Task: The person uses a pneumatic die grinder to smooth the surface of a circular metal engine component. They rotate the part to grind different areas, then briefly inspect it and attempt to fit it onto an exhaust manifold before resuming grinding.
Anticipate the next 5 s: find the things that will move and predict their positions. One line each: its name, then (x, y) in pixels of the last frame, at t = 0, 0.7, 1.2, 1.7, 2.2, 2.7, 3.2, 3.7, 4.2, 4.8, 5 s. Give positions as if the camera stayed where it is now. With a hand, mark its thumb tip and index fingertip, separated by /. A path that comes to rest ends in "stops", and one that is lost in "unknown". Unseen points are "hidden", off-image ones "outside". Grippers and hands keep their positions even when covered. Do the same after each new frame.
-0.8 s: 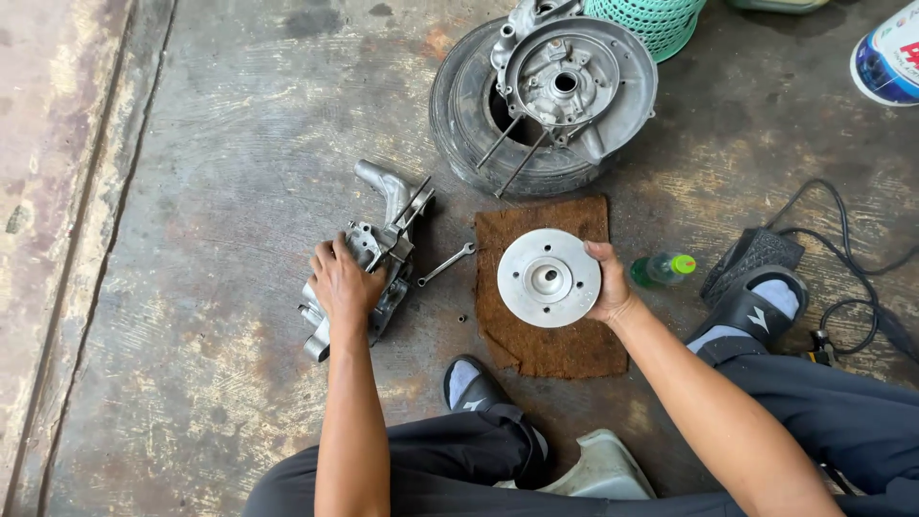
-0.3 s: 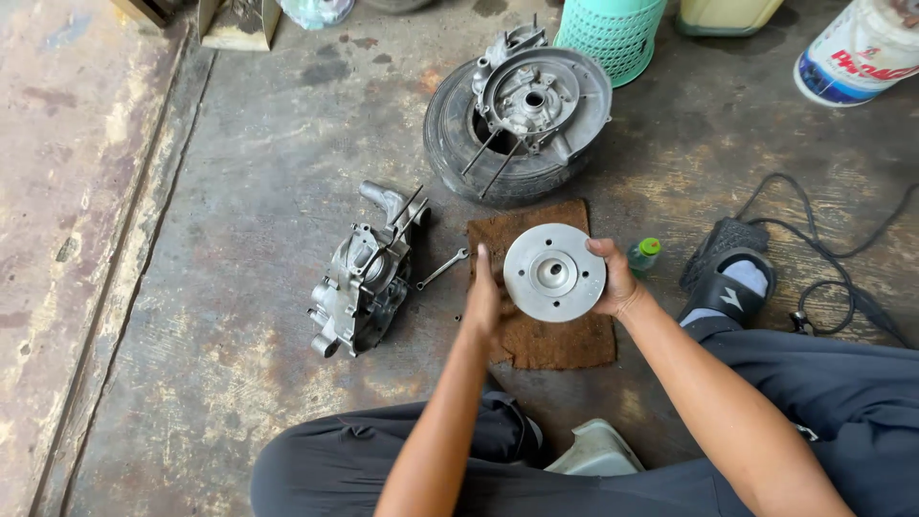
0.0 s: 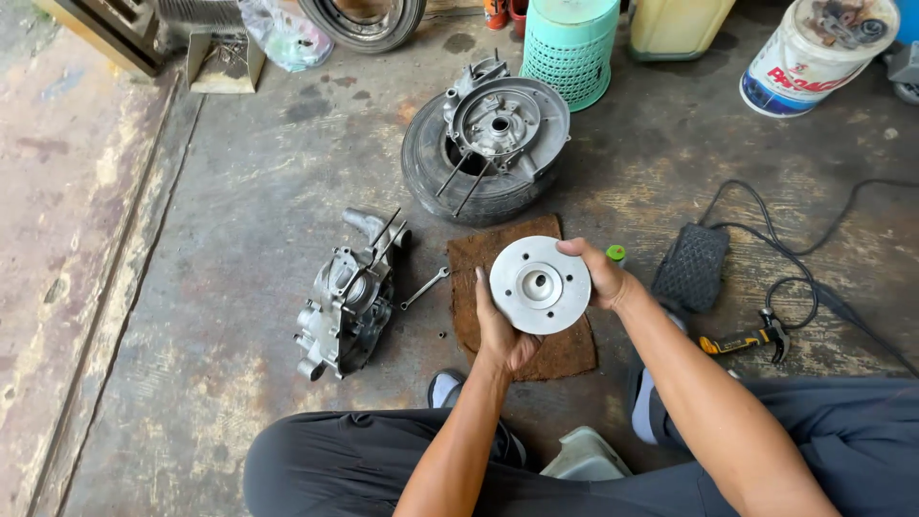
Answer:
round finned metal cylinder head: (540, 284) (594, 270) (627, 280) (645, 293) (595, 273) (555, 280) (555, 265) stops
silver die grinder with black hose: hidden (751, 389) (777, 346) (811, 291) (856, 216) (801, 237) (683, 313) (649, 347) (633, 348) (619, 346) (615, 347)
left hand: (476, 262)/(530, 264) (539, 235)/(576, 250) (579, 238)/(609, 262) (602, 247)/(630, 269) (539, 239)/(581, 247) (493, 266)/(540, 252) (488, 252)/(528, 234) (497, 256)/(537, 243) (491, 261)/(537, 245) (499, 262)/(540, 250) (502, 261)/(543, 249)
right hand: (567, 241)/(544, 253) (761, 241)/(751, 253) (710, 401)/(727, 417) (757, 365)/(769, 387) (812, 209)/(857, 192) (732, 266)/(783, 213) (637, 320)/(633, 277) (617, 350)/(606, 301) (599, 345)/(605, 300) (592, 342)/(586, 301) (590, 343)/(583, 302)

